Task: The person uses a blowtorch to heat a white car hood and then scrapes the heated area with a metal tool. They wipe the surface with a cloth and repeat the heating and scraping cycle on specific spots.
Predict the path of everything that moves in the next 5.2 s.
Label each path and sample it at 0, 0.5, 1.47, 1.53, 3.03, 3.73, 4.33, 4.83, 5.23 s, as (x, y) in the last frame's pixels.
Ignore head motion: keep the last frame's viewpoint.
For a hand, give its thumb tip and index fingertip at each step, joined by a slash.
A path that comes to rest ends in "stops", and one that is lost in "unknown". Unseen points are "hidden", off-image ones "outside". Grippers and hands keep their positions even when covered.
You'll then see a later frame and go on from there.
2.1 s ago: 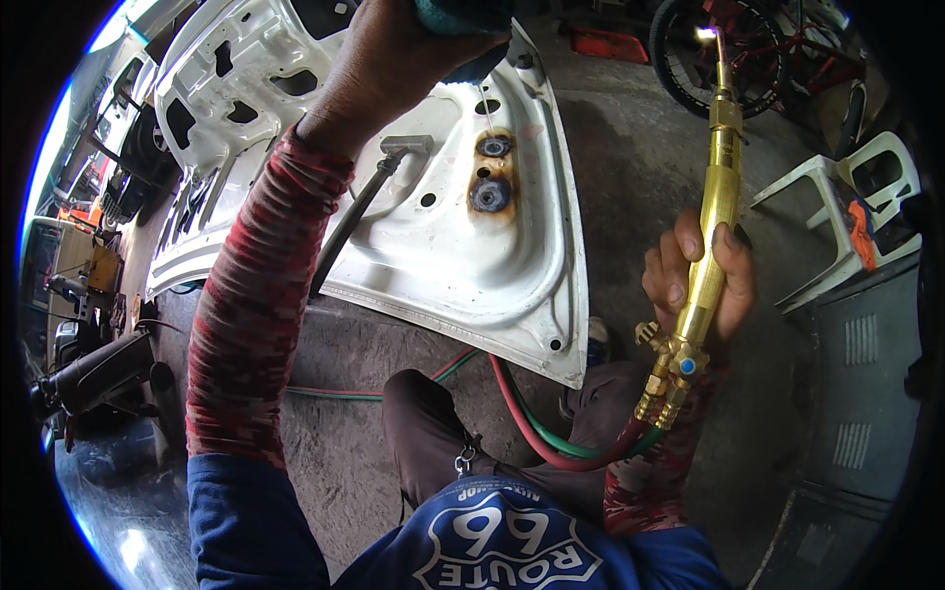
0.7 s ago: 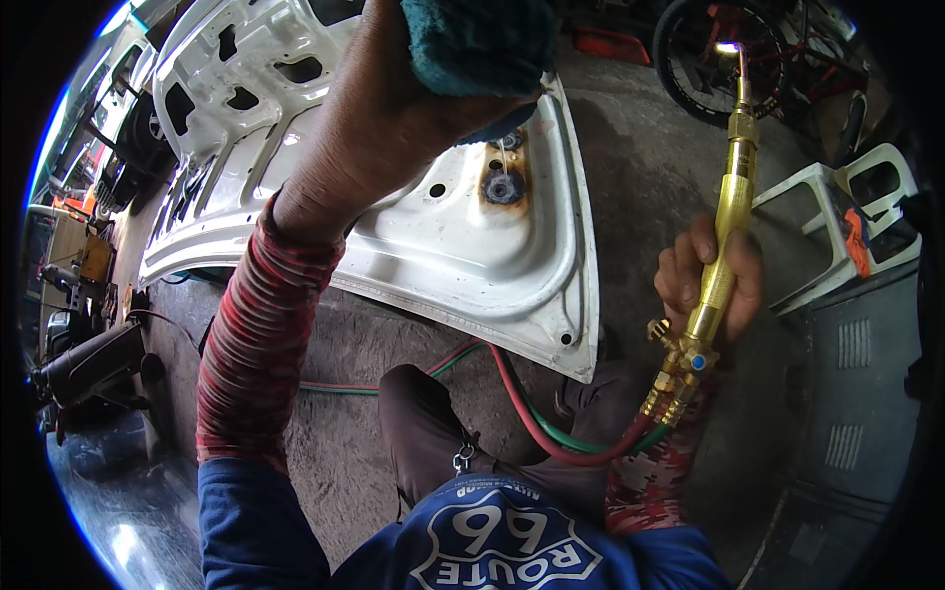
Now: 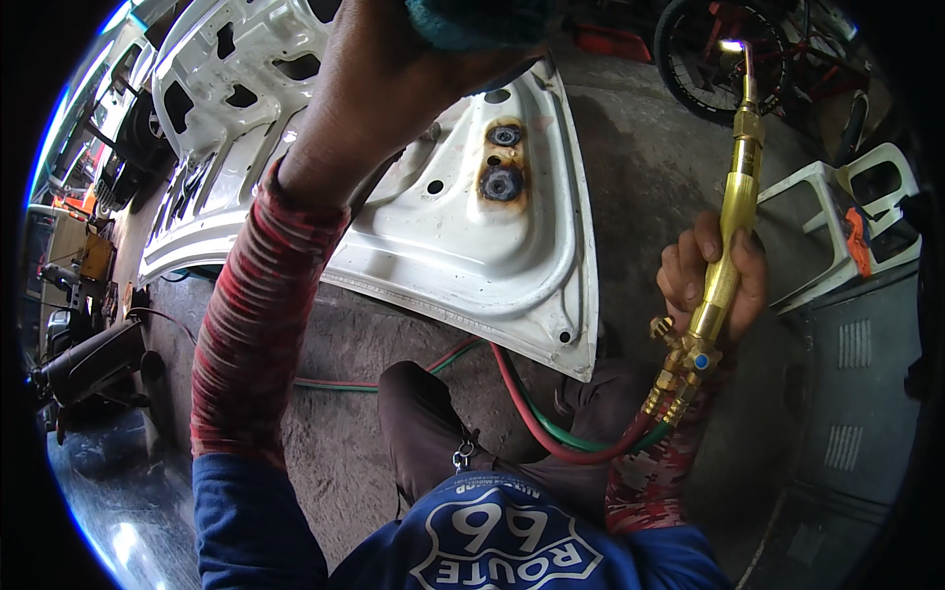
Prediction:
teal cloth: (475, 21) (480, 20) (486, 23) (486, 24) (485, 30) (483, 27) (480, 54) (329, 77) (303, 137)
left hand: (537, 48)/outside (522, 45)/outside (525, 40)/outside (526, 43)/outside (521, 50)/outside (524, 54)/outside (530, 113)/outside (339, 52)/(338, 54) (325, 155)/(277, 121)

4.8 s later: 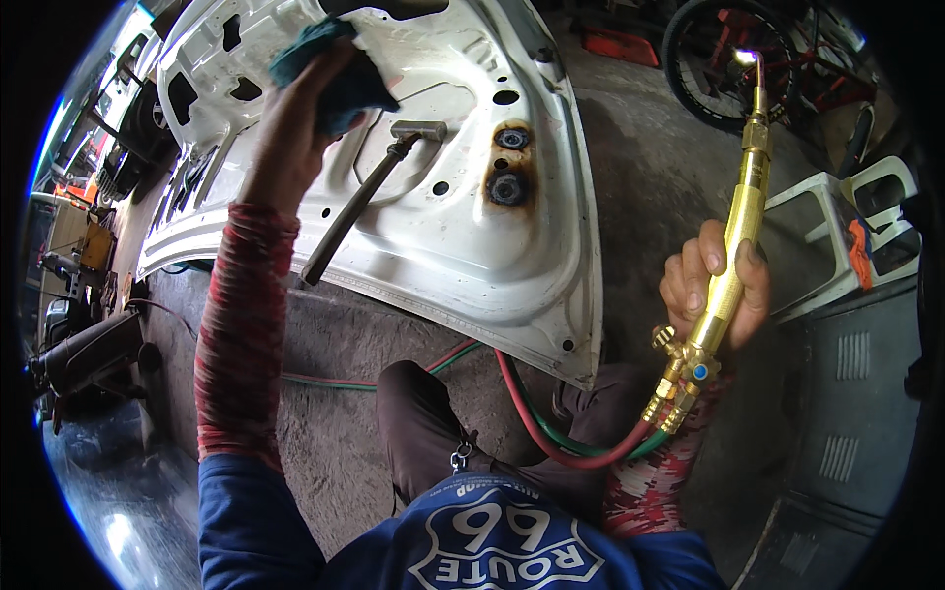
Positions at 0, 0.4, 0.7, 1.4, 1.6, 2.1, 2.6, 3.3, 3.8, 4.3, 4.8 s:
brass blowtorch with hoses: (737, 255) (729, 245) (721, 244) (220, 381) (175, 368) (137, 312) (76, 352) hidden (158, 95) (209, 132) (248, 159)
teal cloth: (337, 74) (309, 133) (320, 137) (327, 149) stops
small yellow lighter: hidden hidden hidden (308, 367) (238, 358) (178, 332) (128, 403) hidden hidden hidden hidden
left hand: (348, 49)/(347, 50) (331, 152)/(283, 116) (345, 141)/(290, 101) (289, 479)/(313, 413) (235, 448)/(254, 410) (176, 432)/(195, 405) (149, 561)/(175, 521) unknown
right hand: (754, 241)/(719, 266) (746, 236)/(713, 263) (740, 238)/(703, 267) (260, 366)/(288, 373) (206, 368)/(230, 379) (157, 350)/(173, 375) (114, 417)/(141, 456) unknown

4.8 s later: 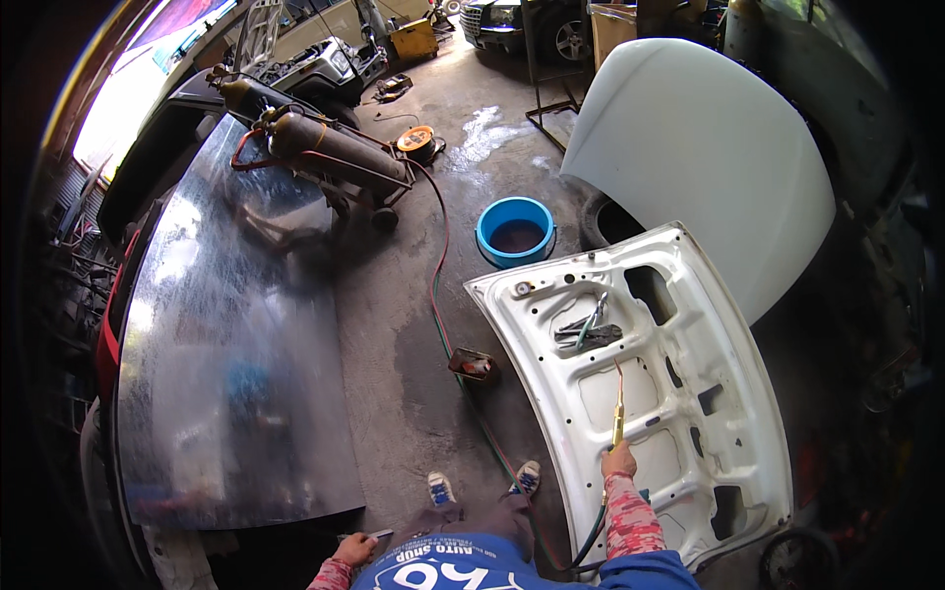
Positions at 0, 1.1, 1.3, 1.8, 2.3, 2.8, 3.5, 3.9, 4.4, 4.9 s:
brass blowtorch with hoses: (619, 425) (622, 435) (621, 435) (620, 429) (613, 445) stops
teal cloth: (644, 497) (644, 497) (644, 497) (644, 497) (644, 497) (644, 497) (627, 491) (516, 397) (470, 200) hidden
small yellow lighter: hidden hidden hidden hidden (579, 473) (610, 560) (632, 517) (544, 402) (470, 261) (522, 415)
left hand: (378, 539)/(371, 543) (377, 538)/(375, 546) (379, 536)/(376, 542) (379, 530)/(380, 541) (373, 534)/(370, 551) (354, 459)/(354, 473) (375, 499)/(375, 509) (355, 506)/(365, 523) (316, 461)/(321, 483) (350, 411)/(349, 421)
right hand: (602, 454)/(620, 447) (610, 458)/(623, 453) (609, 456)/(624, 453) (609, 441)/(630, 438) (573, 473)/(581, 473) (608, 548)/(607, 556) (623, 504)/(630, 509) (527, 400)/(542, 398) (456, 263)/(481, 261) (509, 543)/(515, 550)

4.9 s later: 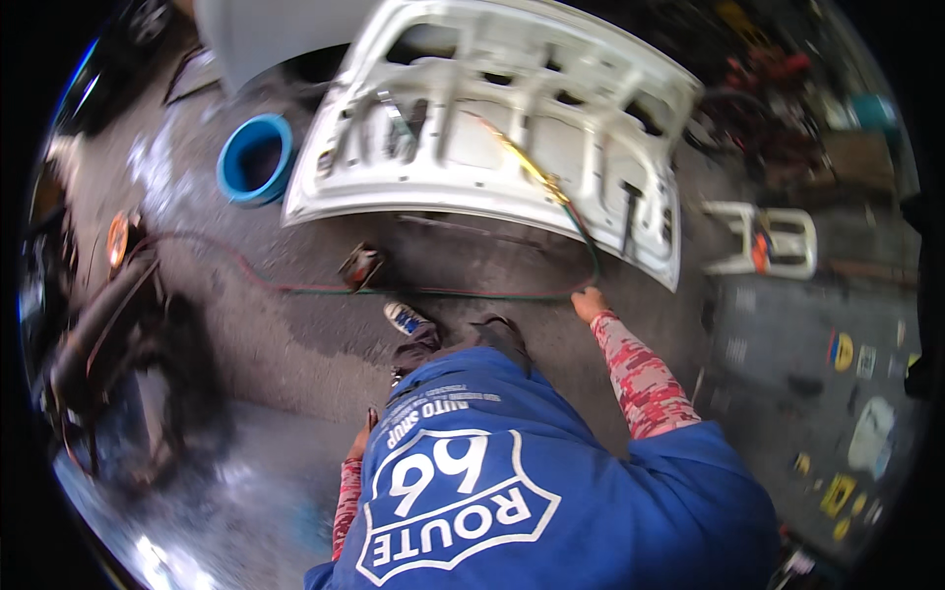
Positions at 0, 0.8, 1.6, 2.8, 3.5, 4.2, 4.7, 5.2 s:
dark-handled metal hammer: (629, 218) (621, 217) (611, 196) (468, 169) (462, 177) stops
small yellow lighter: (457, 221) (611, 265) (625, 244) (473, 215) (471, 256) (422, 351) (406, 326) (421, 303)
left hand: (377, 410)/(384, 417) (478, 437)/(481, 442) (483, 419)/(487, 425) (439, 472)/(445, 475) (403, 456)/(419, 461) (310, 463)/(325, 461) (312, 451)/(324, 450) (300, 407)/(307, 410)
right hand: (574, 296)/(580, 296) (605, 241)/(604, 248) (614, 211)/(616, 220) (467, 181)/(462, 191) (462, 236)/(461, 237) (399, 340)/(402, 337) (386, 316)/(388, 314) (402, 291)/(406, 296)

